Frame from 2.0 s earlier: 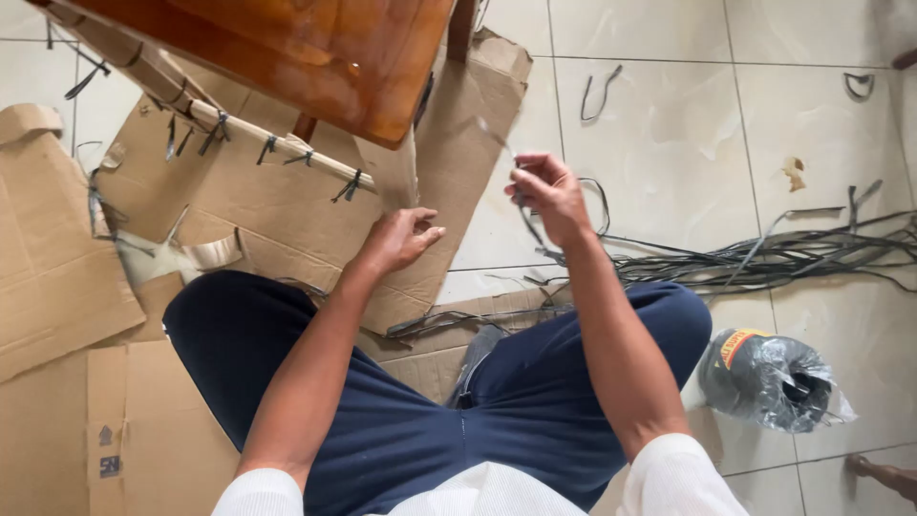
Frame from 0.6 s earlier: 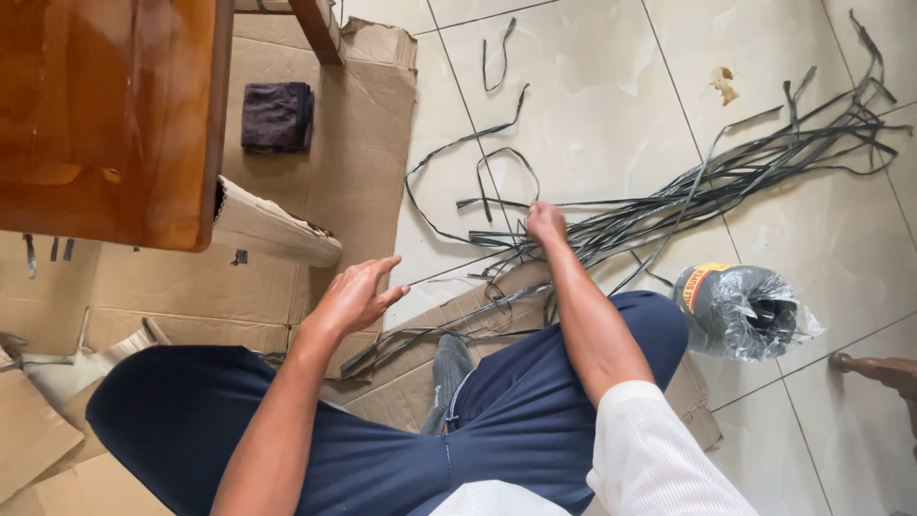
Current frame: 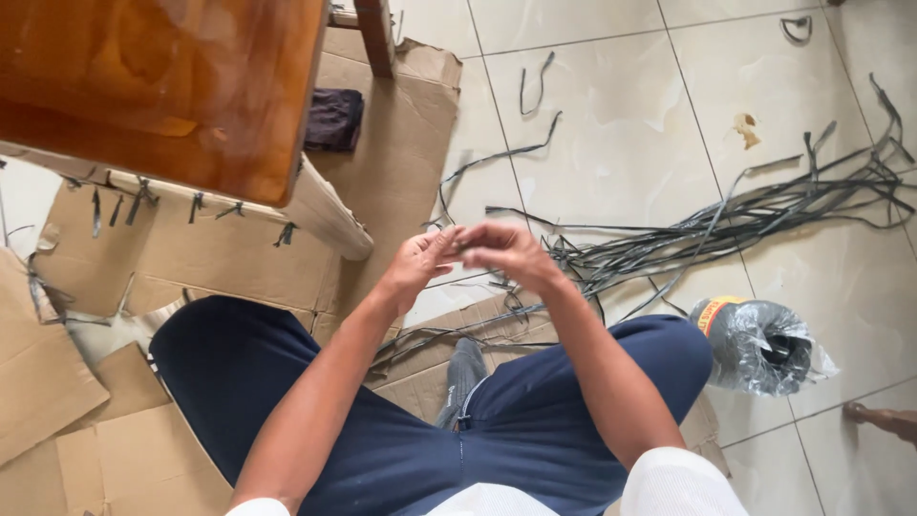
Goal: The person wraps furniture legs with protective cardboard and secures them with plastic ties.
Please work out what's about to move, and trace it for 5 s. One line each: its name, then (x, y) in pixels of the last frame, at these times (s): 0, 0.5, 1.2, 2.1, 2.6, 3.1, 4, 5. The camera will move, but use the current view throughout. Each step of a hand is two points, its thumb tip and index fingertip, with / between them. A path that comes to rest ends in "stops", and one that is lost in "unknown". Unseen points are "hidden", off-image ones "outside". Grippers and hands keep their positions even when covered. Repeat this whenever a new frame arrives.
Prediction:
short black plastic tie: (461, 247) (401, 216) (431, 147) (355, 201) (313, 231) (296, 230) (345, 220) (345, 237)
left hand: (448, 232)/(466, 237) (417, 225)/(431, 215) (365, 227)/(288, 200) (372, 240)/(312, 184) (298, 203)/(295, 174) (289, 249)/(286, 238) (341, 241)/(336, 234) (350, 257)/(349, 249)
right hand: (473, 249)/(465, 237) (441, 245)/(435, 231) (442, 143)/(441, 146) (313, 247)/(316, 201) (320, 238)/(324, 195) (318, 233)/(320, 196) (366, 229)/(366, 215) (371, 250)/(366, 242)

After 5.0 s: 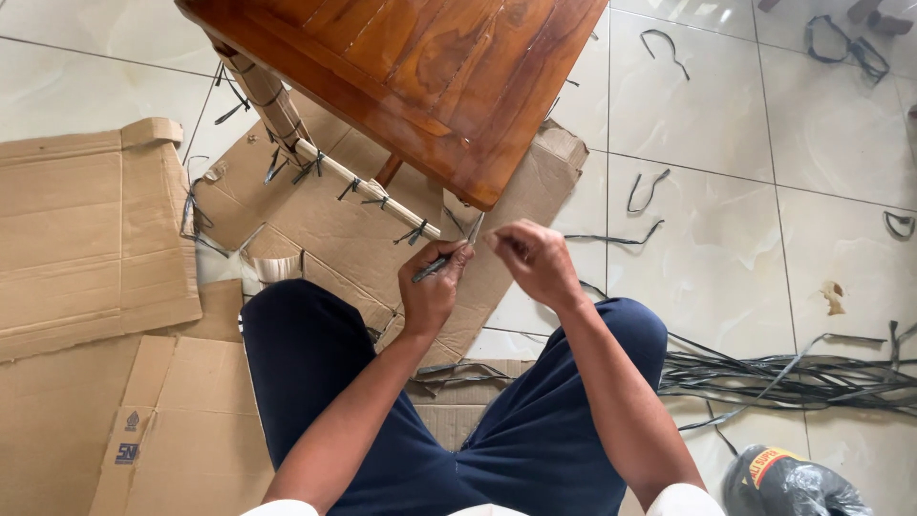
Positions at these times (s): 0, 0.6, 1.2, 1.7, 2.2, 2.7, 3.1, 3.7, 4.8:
short black plastic tie: (471, 234) (463, 228) (462, 226) (461, 216) (461, 221) (470, 228) (466, 219) (464, 222) (456, 217)
left hand: (467, 252)/(468, 246) (459, 260)/(462, 256) (458, 235)/(459, 241) (452, 234)/(453, 229) (461, 241)/(457, 223) (456, 246)/(451, 241) (438, 230)/(433, 233) (430, 227)/(429, 227) (440, 235)/(450, 218)
right hand: (492, 249)/(489, 242) (468, 236)/(472, 237) (473, 244)/(472, 235) (474, 233)/(478, 226) (475, 236)/(472, 226) (483, 215)/(484, 207) (501, 190)/(501, 177) (507, 188)/(502, 172) (462, 235)/(460, 223)

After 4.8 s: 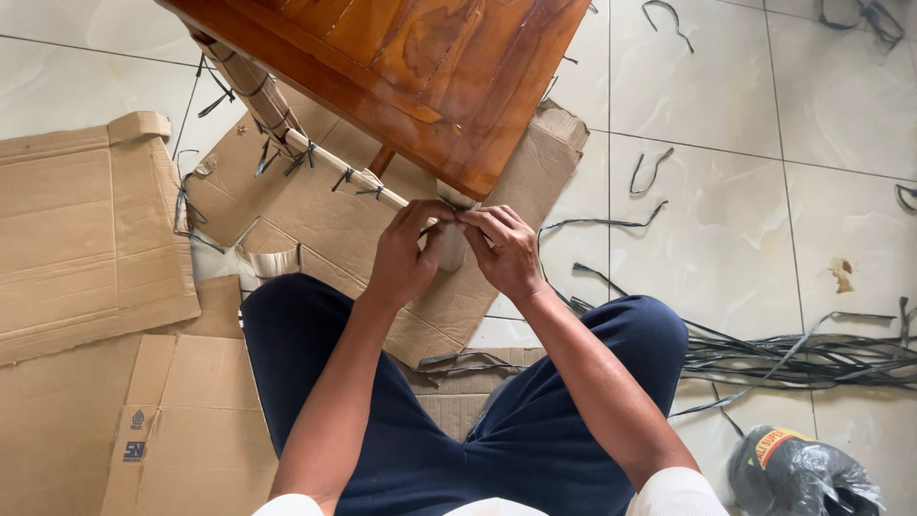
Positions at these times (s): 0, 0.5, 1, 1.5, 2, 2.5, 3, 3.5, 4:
left hand: (439, 228)/(449, 211) (452, 217)/(457, 207) (455, 217)/(456, 206) (452, 216)/(455, 205) (461, 218)/(458, 211) (455, 214)/(455, 212) (446, 205)/(448, 204) (454, 208)/(451, 204) (541, 254)/(542, 243)
right hand: (462, 228)/(460, 215) (468, 225)/(473, 215) (476, 218)/(478, 207) (470, 224)/(472, 209) (470, 225)/(466, 215) (471, 228)/(469, 219) (480, 230)/(484, 226) (481, 242)/(484, 236) (532, 260)/(532, 255)

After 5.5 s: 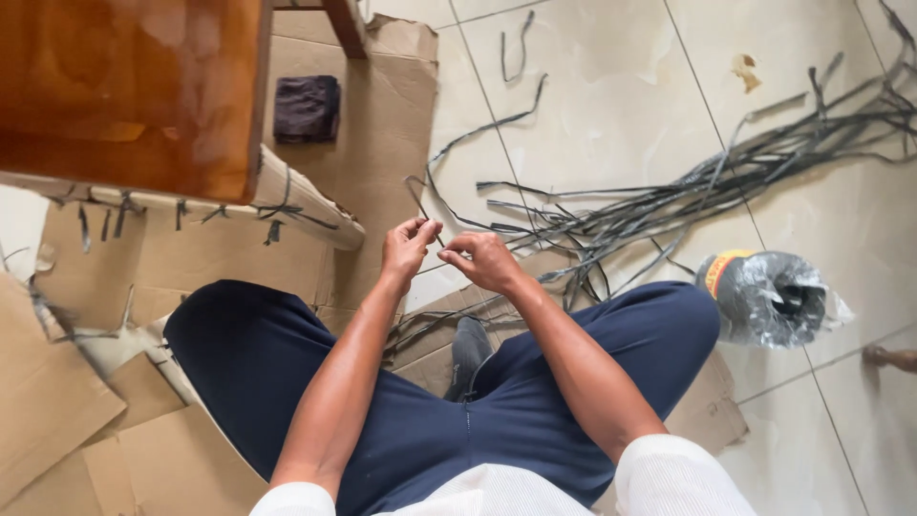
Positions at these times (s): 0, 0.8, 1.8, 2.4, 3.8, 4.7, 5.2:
short black plastic tie: (428, 222) (339, 260) (347, 190) (327, 195) (310, 239) (298, 243) (292, 238)
left hand: (432, 221)/(438, 228) (332, 260)/(334, 259) (271, 206)/(270, 199) (291, 249)/(300, 252) (318, 248)/(324, 240) (302, 257)/(297, 246) (292, 246)/(288, 242)
right hand: (440, 257)/(444, 252) (370, 261)/(378, 265) (342, 175)/(327, 161) (343, 190)/(351, 200) (307, 244)/(306, 233) (305, 243)/(296, 235) (303, 244)/(298, 237)

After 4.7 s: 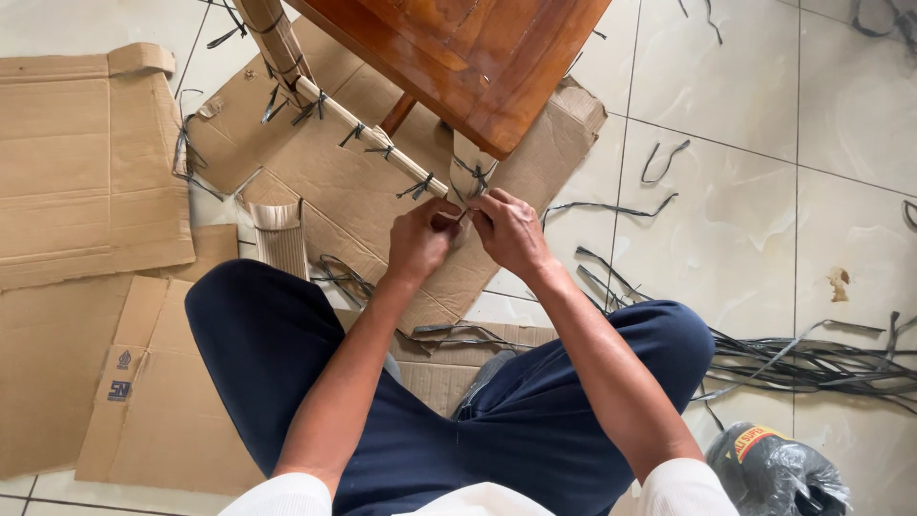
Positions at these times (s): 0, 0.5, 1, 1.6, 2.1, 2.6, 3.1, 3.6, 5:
left hand: (457, 222)/(456, 211) (458, 209)/(455, 204) (458, 202)/(458, 202) (459, 207)/(457, 200) (459, 218)/(456, 207) (456, 213)/(453, 208) (444, 204)/(443, 204) stops
right hand: (474, 212)/(471, 201) (472, 212)/(471, 204) (476, 209)/(477, 205) (474, 208)/(473, 201) (474, 214)/(472, 209) (480, 213)/(482, 208) (492, 202)/(495, 199) (494, 201)/(496, 199) (489, 213)/(489, 207)

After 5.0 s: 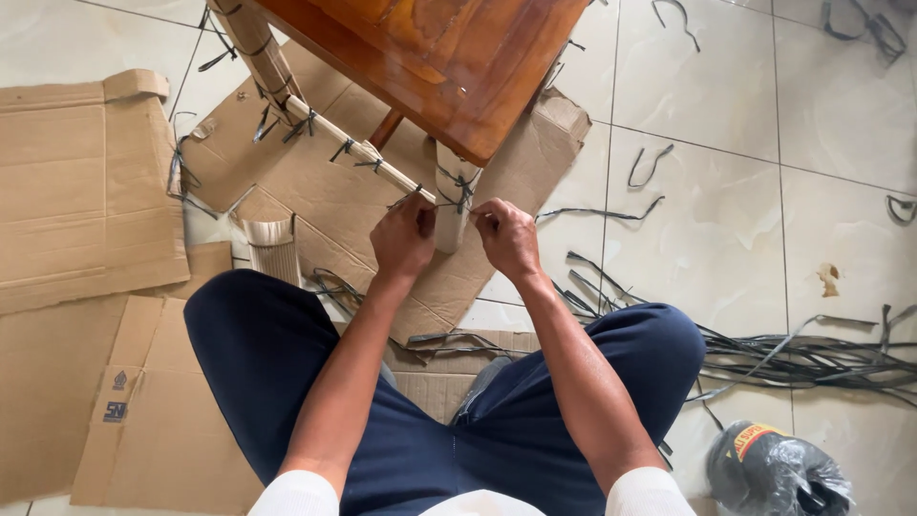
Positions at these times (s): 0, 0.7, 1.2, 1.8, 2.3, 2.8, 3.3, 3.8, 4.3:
left hand: (429, 209)/(428, 210) (444, 225)/(446, 219) (447, 221)/(444, 219) (438, 205)/(446, 205) (452, 204)/(454, 209) (447, 201)/(453, 205) (448, 202)/(452, 208) (444, 210)/(447, 206) (453, 213)/(453, 201)
right hand: (477, 217)/(477, 211) (467, 215)/(466, 216) (462, 221)/(455, 209) (459, 214)/(458, 207) (459, 221)/(457, 212) (464, 211)/(471, 209) (464, 214)/(462, 204) stops

